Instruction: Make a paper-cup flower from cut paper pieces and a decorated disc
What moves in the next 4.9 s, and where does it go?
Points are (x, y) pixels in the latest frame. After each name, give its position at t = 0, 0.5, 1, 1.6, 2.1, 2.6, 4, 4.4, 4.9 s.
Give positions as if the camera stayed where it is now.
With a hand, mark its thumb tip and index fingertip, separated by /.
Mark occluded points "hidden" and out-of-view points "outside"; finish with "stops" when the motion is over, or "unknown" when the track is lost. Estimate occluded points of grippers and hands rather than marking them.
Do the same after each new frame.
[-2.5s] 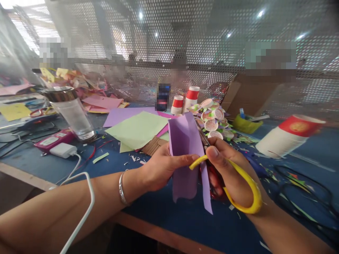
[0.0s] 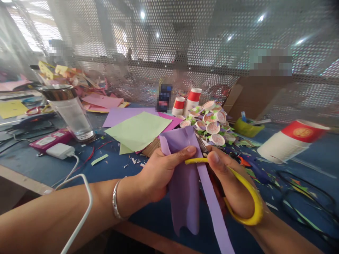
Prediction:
scissors with yellow and red handles: (220, 176) (219, 176) (217, 177) (219, 177) (219, 175) (227, 170) (194, 223) stops
purple paper sheet: (183, 178) (183, 180) (183, 183) (186, 186) (186, 185) (175, 173) (163, 168) (162, 179) (160, 170)
narrow purple paper strip: (213, 201) (213, 201) (212, 201) (210, 202) (212, 203) (197, 178) (177, 159) (181, 168) (178, 165)
left hand: (200, 146)/(198, 146) (198, 146)/(197, 150) (197, 148)/(197, 150) (199, 152)/(199, 154) (198, 152)/(197, 155) (186, 140)/(182, 145) (181, 135)/(175, 135) (169, 155)/(169, 145) (167, 150)/(171, 135)
right hand: (205, 150)/(188, 154) (202, 152)/(187, 156) (201, 150)/(187, 153) (201, 153)/(195, 163) (201, 151)/(198, 166) (219, 142)/(217, 158) (189, 178)/(172, 168) (189, 180)/(177, 173) (188, 172)/(182, 171)

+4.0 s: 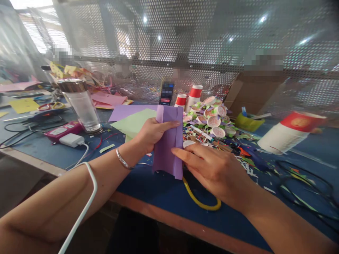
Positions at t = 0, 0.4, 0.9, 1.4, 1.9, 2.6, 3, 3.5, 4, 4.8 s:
purple paper sheet: (167, 143) (167, 149) (164, 148) (168, 146) (163, 145) (140, 133) stops
narrow purple paper strip: (180, 144) (183, 151) (180, 150) (177, 154) (178, 155) (186, 152) (184, 144) (194, 128) (193, 127) (200, 139)
left hand: (183, 123)/(178, 124) (172, 139)/(172, 130) (170, 137)/(173, 125) (176, 136)/(181, 125) (171, 131)/(174, 121) (174, 124)/(170, 135) (191, 133)/(189, 139) (196, 128)/(193, 135) (197, 139)/(186, 127) (198, 149)/(195, 135)
right hand: (190, 160)/(175, 151) (191, 160)/(180, 156) (189, 155)/(184, 156) (187, 157)/(179, 156) (188, 155)/(183, 153) (196, 152)/(190, 150) (187, 152)/(184, 152) (192, 142)/(194, 146) (197, 136)/(198, 135) (205, 132)/(204, 137)

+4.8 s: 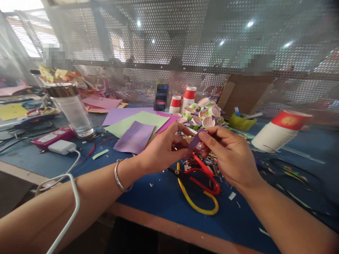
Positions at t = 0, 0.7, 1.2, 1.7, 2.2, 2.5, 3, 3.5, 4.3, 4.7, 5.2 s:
scissors with yellow and red handles: (191, 182) (191, 182) (191, 182) (191, 182) (189, 184) (192, 178) (202, 143) (206, 139) (210, 139) (198, 153) (193, 159)
narrow purple paper strip: (195, 142) (193, 148) (190, 151) (190, 142) (160, 125) (153, 120) (172, 134) (191, 149) (177, 137) (163, 125) (165, 126)
left hand: (194, 152)/(190, 137) (193, 167)/(193, 146) (197, 155)/(190, 150) (191, 147)/(184, 144) (168, 123)/(164, 118) (159, 118)/(155, 116) (179, 132)/(174, 127) (198, 156)/(191, 146) (184, 136)/(182, 140) (167, 124)/(167, 125) (171, 125)/(166, 127)
right hand: (199, 134)/(198, 139) (198, 137)/(198, 142) (198, 137)/(197, 143) (195, 141)/(192, 142) (188, 187)/(180, 177) (191, 182)/(183, 173) (194, 146)/(194, 134) (196, 140)/(201, 129) (199, 141)/(208, 128) (184, 168)/(192, 140) (186, 157)/(188, 149)

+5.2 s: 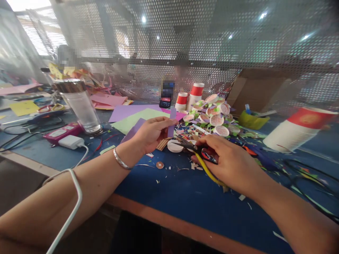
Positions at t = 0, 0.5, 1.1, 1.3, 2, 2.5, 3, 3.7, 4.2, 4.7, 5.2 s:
scissors with yellow and red handles: (201, 157) (202, 157) (201, 157) (202, 156) (197, 159) (198, 163) (201, 158) (226, 137) (216, 141) (215, 147) (215, 147)
narrow purple paper strip: (172, 122) (172, 123) (171, 123) (171, 122) (179, 132) (180, 135) (175, 126) (196, 149) (189, 135) (190, 136) (192, 139)
left hand: (178, 121)/(174, 124) (179, 121)/(173, 125) (178, 121)/(173, 125) (178, 121)/(172, 125) (189, 132)/(181, 135) (188, 134)/(184, 138) (182, 126)/(179, 129) (206, 148)/(198, 153) (196, 129)/(193, 138) (198, 132)/(193, 142) (199, 135)/(197, 143)
right hand: (194, 155)/(195, 146) (195, 157)/(196, 147) (197, 156)/(196, 146) (197, 156)/(196, 146) (196, 158)/(192, 149) (199, 158)/(196, 156) (194, 156)/(197, 154) (204, 140)/(218, 130) (197, 149)/(206, 134) (196, 147)/(197, 139) (198, 144)/(200, 144)

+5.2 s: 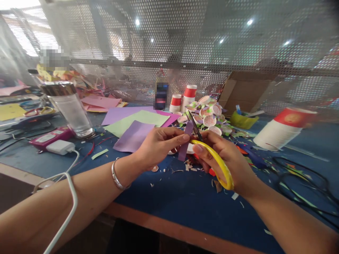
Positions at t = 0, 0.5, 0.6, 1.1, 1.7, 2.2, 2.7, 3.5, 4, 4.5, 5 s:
scissors with yellow and red handles: (206, 150) (207, 151) (207, 151) (208, 154) (206, 158) (205, 158) (207, 146) (204, 144) (199, 152) (200, 154) (203, 157)
narrow purple paper strip: (185, 141) (184, 140) (183, 140) (182, 133) (179, 138) (179, 138) (183, 143) (182, 135) (179, 143) (180, 146) (181, 151)
left hand: (191, 137)/(190, 145) (190, 138)/(188, 144) (189, 137)/(186, 143) (183, 136)/(177, 142) (178, 140)/(176, 145) (176, 140)/(176, 144) (182, 144)/(177, 151) (186, 131)/(180, 137) (185, 139)/(181, 143) (185, 143)/(183, 146) (188, 147)/(183, 152)
right hand: (190, 146)/(193, 145) (187, 152)/(198, 152) (187, 153)/(197, 153) (190, 155)/(194, 148) (190, 163)/(192, 153) (189, 162)/(190, 155) (191, 149)/(195, 142) (184, 152)/(195, 137) (184, 163)/(188, 145) (184, 165)/(187, 148) (186, 160)/(189, 150)

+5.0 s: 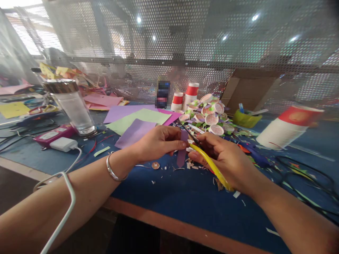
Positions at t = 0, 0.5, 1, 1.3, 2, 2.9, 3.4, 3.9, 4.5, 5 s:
scissors with yellow and red handles: (204, 155) (207, 144) (206, 145) (209, 142) (204, 153) (204, 157) (205, 158) (205, 158) (207, 150) (204, 148)
narrow purple paper strip: (182, 148) (182, 154) (181, 160) (182, 156) (180, 138) (178, 141) (178, 141) (179, 141) (183, 142) (187, 150)
left hand: (189, 145)/(184, 150) (189, 153)/(184, 156) (189, 162)/(185, 165) (190, 157)/(190, 160) (178, 140)/(179, 144) (173, 143)/(177, 146) (174, 143)/(177, 146) (174, 143)/(177, 146) (181, 145)/(180, 150) (190, 153)/(190, 155)
right hand: (187, 158)/(190, 148) (190, 150)/(199, 138) (190, 153)/(198, 138) (191, 152)/(201, 136) (189, 160)/(193, 143) (189, 164)/(192, 152) (189, 164)/(191, 155) (189, 163)/(191, 156) (192, 152)/(193, 144) (188, 154)/(194, 139)

